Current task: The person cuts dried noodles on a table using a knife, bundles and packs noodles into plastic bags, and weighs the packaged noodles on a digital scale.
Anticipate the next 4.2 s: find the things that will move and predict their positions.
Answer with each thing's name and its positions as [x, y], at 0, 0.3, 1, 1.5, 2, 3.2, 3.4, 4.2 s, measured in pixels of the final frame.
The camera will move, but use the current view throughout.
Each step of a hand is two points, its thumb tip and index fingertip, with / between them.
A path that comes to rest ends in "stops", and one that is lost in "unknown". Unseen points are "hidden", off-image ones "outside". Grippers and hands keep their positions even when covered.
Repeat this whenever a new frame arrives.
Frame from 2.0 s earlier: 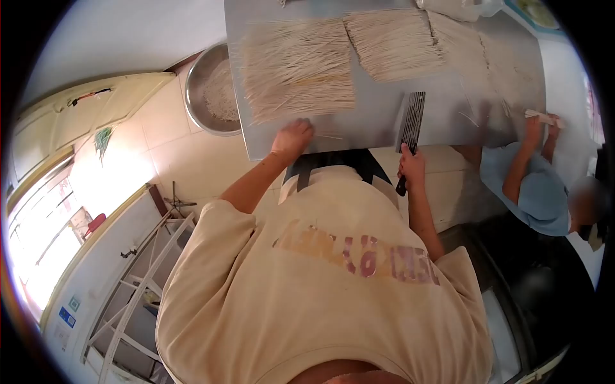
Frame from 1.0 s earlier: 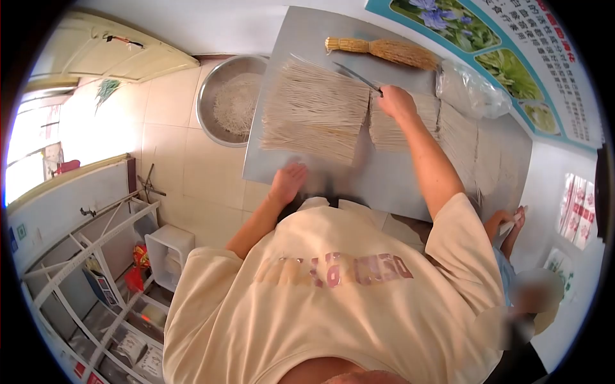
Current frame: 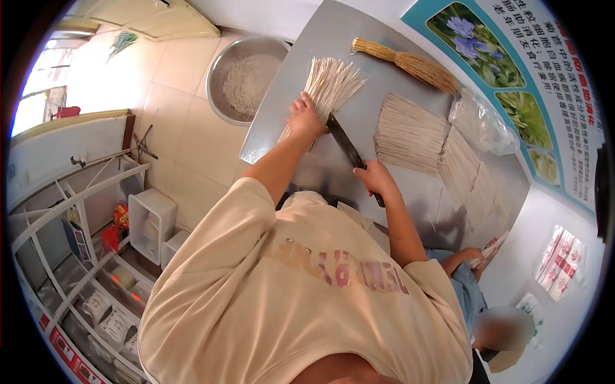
cleaver with dark patterned blade: [347, 147] [346, 156] [277, 133] [272, 128] [263, 147] [275, 125] [286, 126] [347, 86]
bundle of dried noodles: [322, 96] [322, 94] [329, 103] [329, 102] [328, 103] [330, 101] [334, 101] [322, 114]
left hand: [330, 132]/[301, 94] [321, 127]/[306, 88] [318, 121]/[316, 84] [315, 109]/[317, 84] [316, 111]/[319, 85] [314, 111]/[317, 85] [313, 111]/[319, 85] [299, 139]/[307, 100]
right hand: [357, 170]/[361, 176] [357, 186]/[362, 185] [285, 168]/[289, 164] [275, 170]/[281, 163] [275, 174]/[284, 162] [276, 166]/[285, 154] [292, 166]/[298, 161] [355, 107]/[358, 122]

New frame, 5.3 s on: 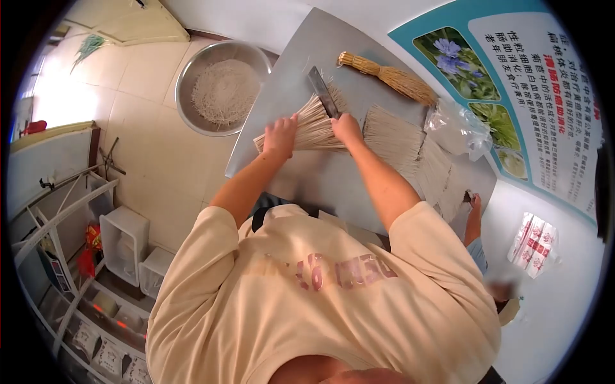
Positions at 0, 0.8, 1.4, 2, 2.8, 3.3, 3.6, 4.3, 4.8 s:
cleaver with dark patterned blade: [324, 96] [337, 121] [347, 130] [330, 125] [359, 160] [297, 74] [309, 100] [265, 82] [363, 190]
bundle of dried noodles: [303, 128] [299, 128] [299, 127] [295, 130] [286, 142] [279, 159] [276, 161] [274, 163] [304, 136]
pile of short noodle scraps: hidden [336, 95] [339, 96] [345, 111] [345, 111] [278, 73] [228, 85] stops
left hand: [289, 152]/[295, 116] [286, 151]/[292, 112] [283, 150]/[287, 112] [282, 158]/[284, 117] [271, 169]/[277, 132] [262, 179]/[270, 146] [263, 182]/[270, 146] [264, 183]/[270, 147] [284, 152]/[309, 120]
right hand: [332, 119]/[339, 122] [341, 144]/[346, 154] [353, 153]/[356, 162] [339, 151]/[343, 156] [347, 170]/[343, 178] [291, 93]/[296, 103] [309, 110]/[311, 122] [269, 96]/[279, 105] [356, 208]/[356, 216]

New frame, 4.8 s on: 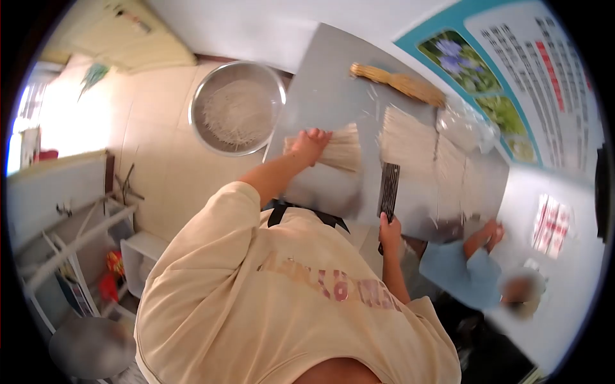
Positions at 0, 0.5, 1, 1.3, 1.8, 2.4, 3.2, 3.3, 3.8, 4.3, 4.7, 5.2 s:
cleaver with dark patterned blade: [388, 194] [380, 222] [385, 216] [392, 217] [374, 217] [365, 220] [342, 178] [344, 169] [363, 170] [368, 179] stops
bundle of dried noodles: [327, 148] [341, 130] [341, 131] [341, 131] [341, 131] [341, 131] [345, 124] [346, 119] [345, 114] [356, 136] [352, 155] [363, 155]
thin yellow straw: hidden hidden [340, 112] [336, 110] [344, 107] hidden hidden hidden [418, 74] stops
left hand: [311, 165]/[331, 132] [344, 136]/[359, 116] [335, 108]/[335, 107] [333, 108]/[331, 107] [338, 104]/[339, 105] [394, 90]/[402, 85] [321, 148]/[335, 113] [324, 135]/[337, 109] [333, 112]/[336, 108] [337, 152]/[333, 149] [342, 134]/[356, 134] [374, 158]/[376, 143]
right hand: [384, 211]/[384, 219] [374, 238]/[372, 241] [383, 235]/[382, 235] [388, 234]/[385, 239] [367, 234]/[362, 238] [356, 235]/[350, 239] [344, 185]/[340, 196] [350, 172]/[345, 185] [370, 183]/[376, 185] [355, 134]/[349, 131] [355, 146]/[352, 143] [353, 160]/[356, 152]

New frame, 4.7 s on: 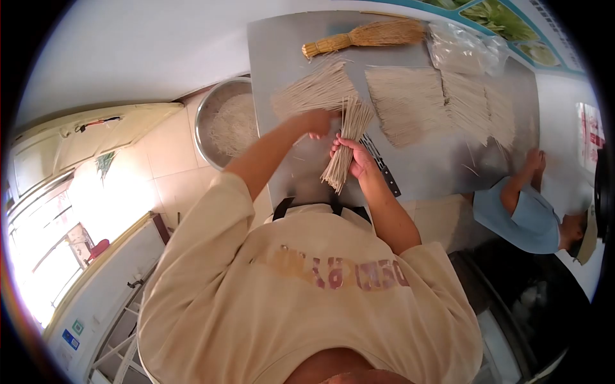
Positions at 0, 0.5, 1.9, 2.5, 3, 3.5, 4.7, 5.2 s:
bundle of dried noodles: [347, 144] [353, 147] [332, 166] [341, 171] [388, 135] [356, 196] [502, 117] [551, 69]
left hand: [325, 129]/[342, 119] [356, 155]/[358, 131] [326, 187]/[319, 151] [348, 194]/[362, 159] [368, 186]/[353, 149] [336, 230]/[360, 225] [328, 146]/[351, 144] [290, 171]/[313, 163]
right hand: [342, 138]/[339, 135] [340, 162]/[342, 150] [323, 184]/[322, 172] [330, 187]/[330, 167] [386, 120]/[384, 120] [391, 184]/[354, 165] [507, 111]/[505, 102] [552, 57]/[552, 59]

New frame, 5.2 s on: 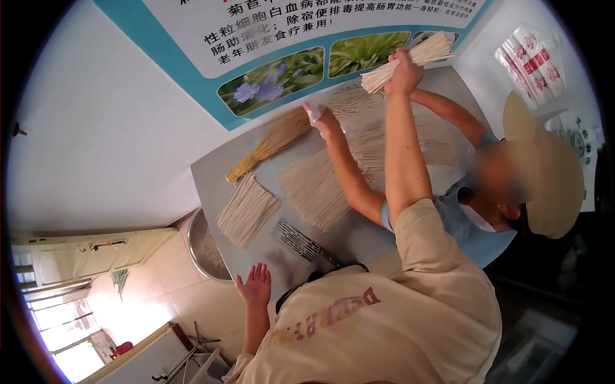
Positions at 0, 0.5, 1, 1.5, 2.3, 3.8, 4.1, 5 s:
cleaver with dark patterned blade: [302, 243] [302, 243] [302, 243] [302, 243] [302, 238] [288, 238] [291, 240] [307, 241]
bundle of dried noodles: [406, 62] [379, 78] [363, 98] [352, 106] stops
bundle of dried noodles: [248, 210] [248, 210] [248, 210] [248, 210] [249, 209] [266, 221] [266, 220] [239, 213]
left hand: [237, 273]/[255, 264] [235, 259]/[254, 250] [230, 255]/[249, 246] [235, 258]/[241, 254] [246, 238]/[224, 213] [258, 232]/[249, 222] [256, 232]/[250, 224] [244, 227]/[246, 221]
right hand: [400, 48]/[403, 49] [381, 68]/[383, 67] [352, 93]/[358, 94] [375, 75]/[378, 76] [323, 258]/[325, 246] [300, 247]/[299, 248] [303, 252]/[301, 253] [328, 254]/[328, 256]

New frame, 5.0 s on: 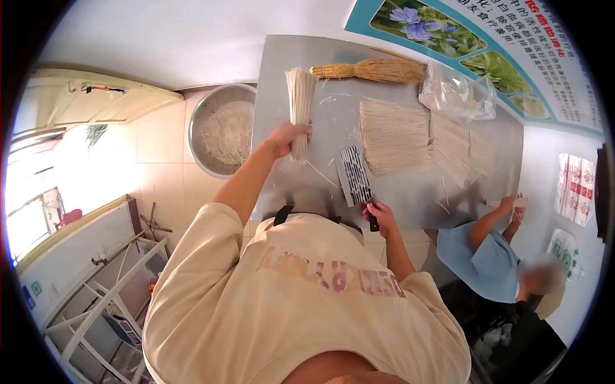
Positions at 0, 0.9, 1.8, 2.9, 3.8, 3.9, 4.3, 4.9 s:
bundle of dried noodles: [300, 112] [251, 122] [306, 141] [341, 126] [335, 129] [332, 122] [324, 125] [340, 126]
single dried noodle strand: [322, 175] [300, 155] hidden hidden hidden hidden hidden hidden
left hand: [309, 131]/[310, 125] [260, 140]/[270, 130] [312, 157]/[319, 153] [358, 132]/[356, 110] [322, 167]/[331, 144] [316, 130]/[307, 102] [336, 139]/[342, 113] [351, 135]/[356, 119]
right hand: [369, 203]/[366, 204] [320, 176]/[325, 176] [329, 140]/[325, 144] [351, 142]/[359, 121] [327, 131]/[321, 120] [323, 129]/[321, 117] [321, 135]/[319, 120] [330, 138]/[330, 112]

